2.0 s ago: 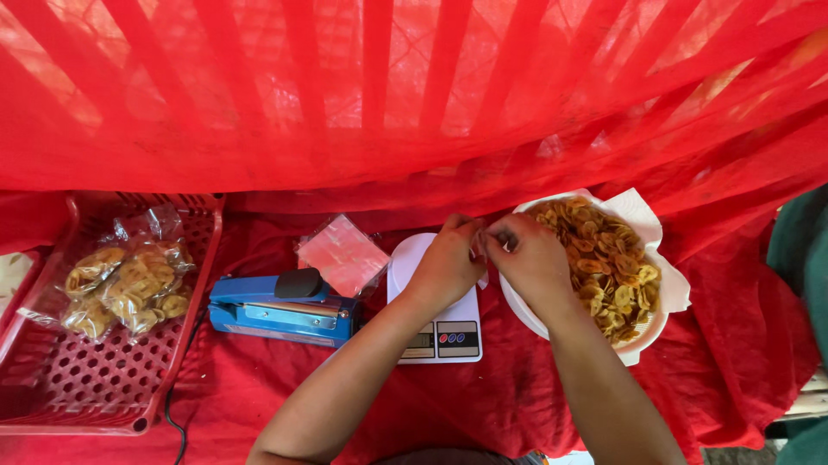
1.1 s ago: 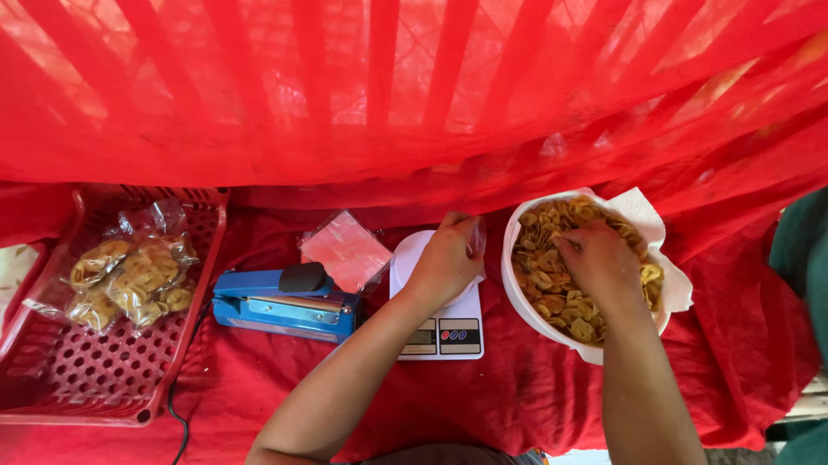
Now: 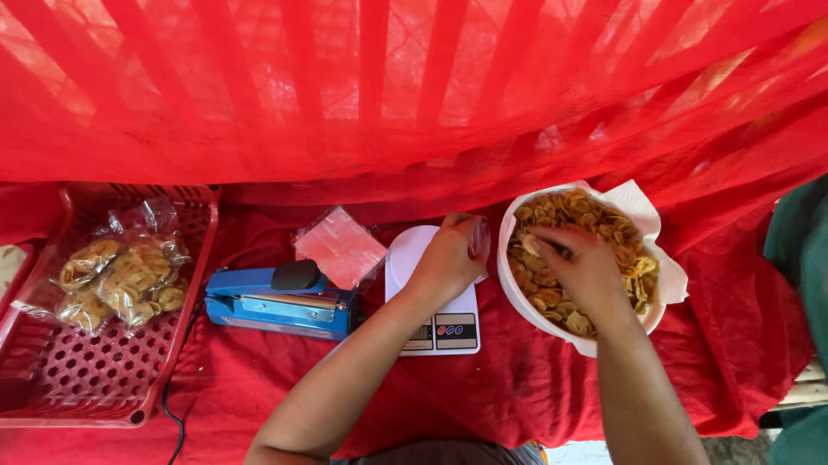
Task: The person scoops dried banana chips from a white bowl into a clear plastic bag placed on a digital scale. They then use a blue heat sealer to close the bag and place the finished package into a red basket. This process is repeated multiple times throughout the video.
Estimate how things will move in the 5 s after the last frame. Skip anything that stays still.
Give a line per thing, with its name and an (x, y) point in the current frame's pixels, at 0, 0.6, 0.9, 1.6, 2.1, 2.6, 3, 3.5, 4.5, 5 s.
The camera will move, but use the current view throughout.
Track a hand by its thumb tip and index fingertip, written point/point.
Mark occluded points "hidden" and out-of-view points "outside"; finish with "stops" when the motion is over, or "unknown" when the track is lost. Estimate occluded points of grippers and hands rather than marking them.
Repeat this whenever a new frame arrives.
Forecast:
clear plastic bag: (479, 244) (457, 232) (468, 238) (471, 241) (467, 240) (479, 257) (482, 248) (474, 241) stops
left hand: (484, 254)/(482, 217) (465, 239)/(461, 205) (474, 249)/(473, 216) (480, 253)/(477, 222) (473, 251)/(470, 213) (484, 262)/(485, 225) (487, 259)/(483, 218) (479, 254)/(474, 211) (477, 249)/(474, 210) (482, 254)/(475, 212)
right hand: (536, 249)/(533, 233) (521, 269)/(522, 259) (531, 274)/(533, 268) (496, 233)/(500, 222) (545, 257)/(549, 251) (485, 240)/(494, 234) (519, 235)/(524, 225) (594, 234)/(595, 225) (591, 241)/(597, 237) (595, 234)/(597, 228)

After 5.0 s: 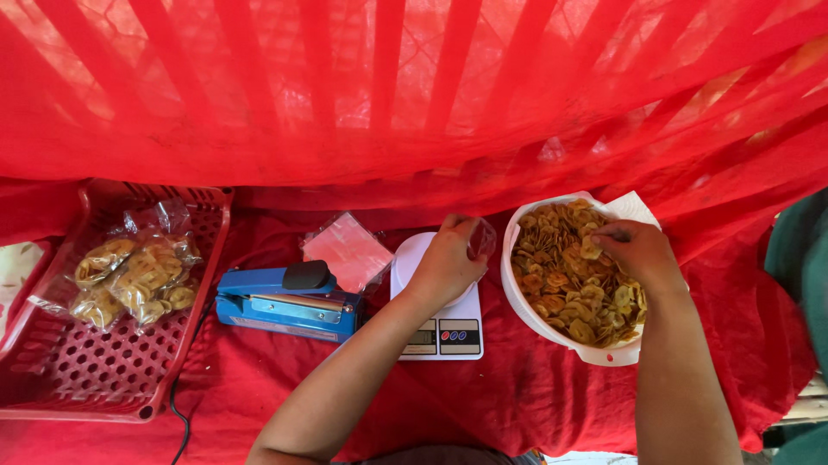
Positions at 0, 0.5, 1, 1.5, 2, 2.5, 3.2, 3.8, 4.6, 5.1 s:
clear plastic bag: (481, 243) (486, 244) (478, 240) (483, 244) (495, 272) (488, 250) (472, 245) (479, 255) (479, 256) (469, 250)
pinch of banana chips: (591, 245) (561, 230) (562, 241) (557, 249) (504, 226) (495, 219) (503, 220) (509, 240) (493, 247) hidden
left hand: (484, 258)/(478, 217) (488, 258)/(485, 222) (484, 254)/(482, 224) (485, 259)/(481, 218) (504, 250)/(504, 241) (490, 241)/(489, 235) (484, 235)/(487, 234) (494, 248)/(494, 231) (467, 238)/(477, 226) (460, 226)/(462, 215)
right hand: (596, 240)/(598, 235) (569, 229)/(571, 214) (556, 237)/(558, 225) (563, 240)/(562, 240) (515, 222)/(508, 216) (495, 225)/(505, 214) (519, 216)/(509, 208) (513, 227)/(506, 224) (488, 232)/(485, 217) (474, 232)/(474, 218)

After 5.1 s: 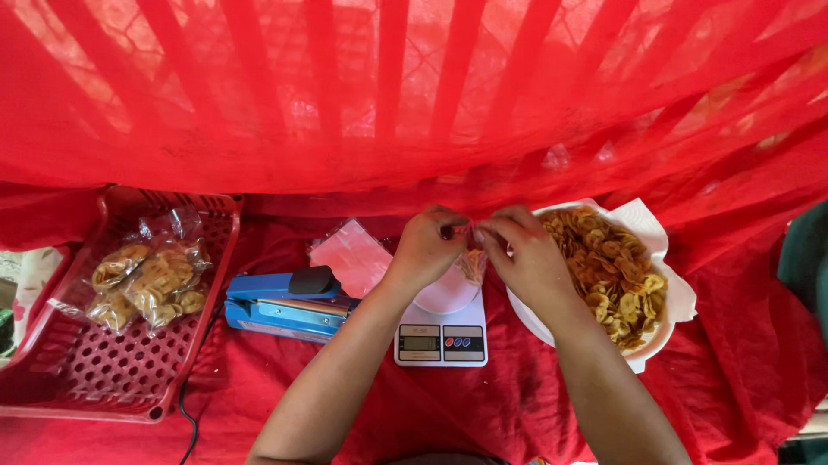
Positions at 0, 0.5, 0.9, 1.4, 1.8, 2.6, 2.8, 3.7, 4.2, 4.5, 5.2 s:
pinch of banana chips: hidden hidden hidden hidden hidden (523, 209) (531, 210) (568, 228) (584, 224) (578, 234) (534, 232)
left hand: (464, 232)/(466, 221) (453, 240)/(460, 219) (452, 239)/(458, 217) (469, 248)/(476, 231) (462, 243)/(470, 230) (466, 246)/(473, 225) (464, 246)/(471, 230) (469, 249)/(475, 227) (468, 249)/(474, 227) (468, 248)/(475, 225) (473, 252)/(479, 232)
right hand: (477, 238)/(477, 224) (562, 233)/(564, 224) (571, 262)/(576, 256) (502, 229)/(506, 210) (602, 252)/(611, 241) (538, 207)/(526, 194) (544, 213)/(538, 198) (587, 223)/(580, 214) (595, 223)/(587, 211) (589, 231)/(581, 221) (535, 226)/(537, 214)

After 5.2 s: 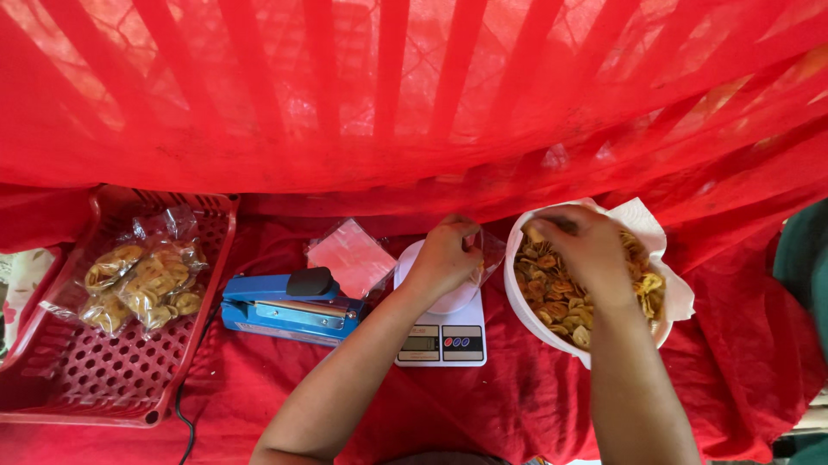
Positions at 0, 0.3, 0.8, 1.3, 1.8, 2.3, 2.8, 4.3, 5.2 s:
clear plastic bag: (485, 256) (485, 254) (481, 250) (481, 253) (477, 250) (482, 252) (483, 253) (438, 269) (440, 271)
left hand: (474, 253)/(480, 232) (473, 251)/(474, 240) (466, 244)/(471, 228) (469, 246)/(473, 230) (468, 245)/(472, 228) (469, 247)/(469, 236) (473, 249)/(471, 238) (426, 305)/(435, 296) (435, 303)/(442, 289)
right hand: (536, 227)/(537, 215) (500, 220)/(496, 210) (529, 215)/(522, 203) (554, 238)/(551, 224) (530, 240)/(529, 231) (550, 235)/(544, 236) (552, 229)/(551, 224) (482, 296)/(465, 289) (602, 247)/(596, 236)

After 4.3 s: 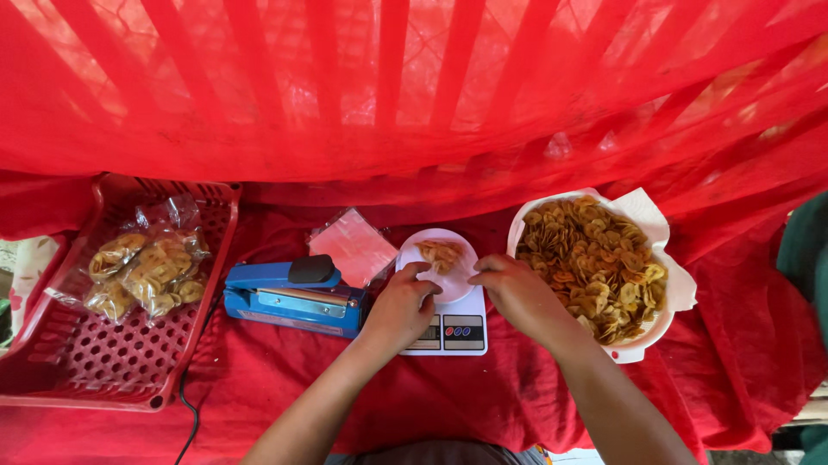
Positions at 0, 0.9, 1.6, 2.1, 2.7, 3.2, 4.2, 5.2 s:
clear plastic bag: (444, 262) (445, 264) (482, 250) (485, 253) (490, 252) (483, 252) (487, 252) (447, 279)
left hand: (431, 298)/(440, 290) (440, 296)/(447, 282) (469, 238)/(481, 222) (472, 243)/(483, 231) (477, 242)/(486, 233) (468, 242)/(477, 227) (474, 240)/(483, 225) (425, 315)/(444, 306)
right hand: (487, 289)/(471, 282) (612, 240)/(606, 229) (592, 248)/(592, 242) (602, 250)/(601, 247) (503, 241)/(505, 228) (593, 239)/(608, 235) (504, 241)/(504, 226) (487, 309)/(477, 299)

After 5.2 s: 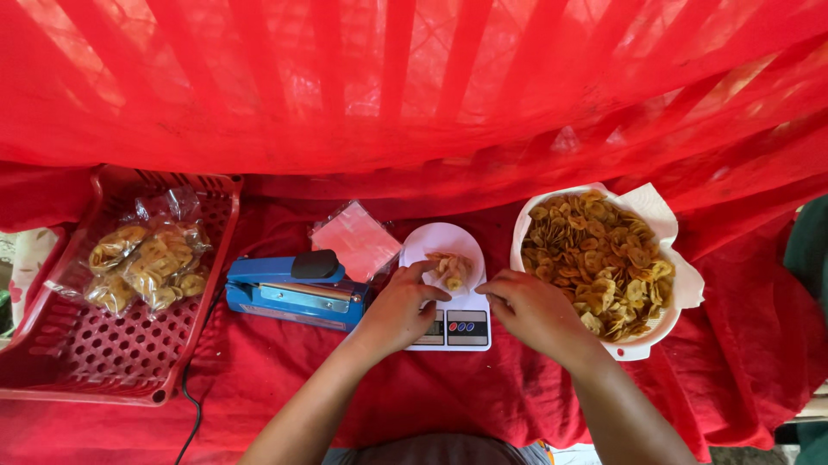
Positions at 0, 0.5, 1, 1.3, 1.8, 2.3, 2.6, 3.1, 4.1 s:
clear plastic bag: (450, 271) (450, 271) (478, 263) (495, 249) (491, 244) (479, 232) (480, 235) (478, 240) (451, 253)
left hand: (429, 308)/(447, 299) (424, 318)/(448, 306) (474, 260)/(477, 254) (483, 232)/(493, 223) (480, 233)/(491, 228) (465, 222)/(475, 204) (464, 227)/(476, 211) (468, 229)/(478, 214) (430, 289)/(452, 271)
right hand: (492, 303)/(481, 293) (481, 319)/(472, 307) (588, 235)/(580, 226) (578, 222)/(584, 218) (501, 235)/(500, 223) (573, 221)/(578, 210) (573, 197)/(576, 192) (487, 234)/(479, 222) (500, 297)/(488, 291)

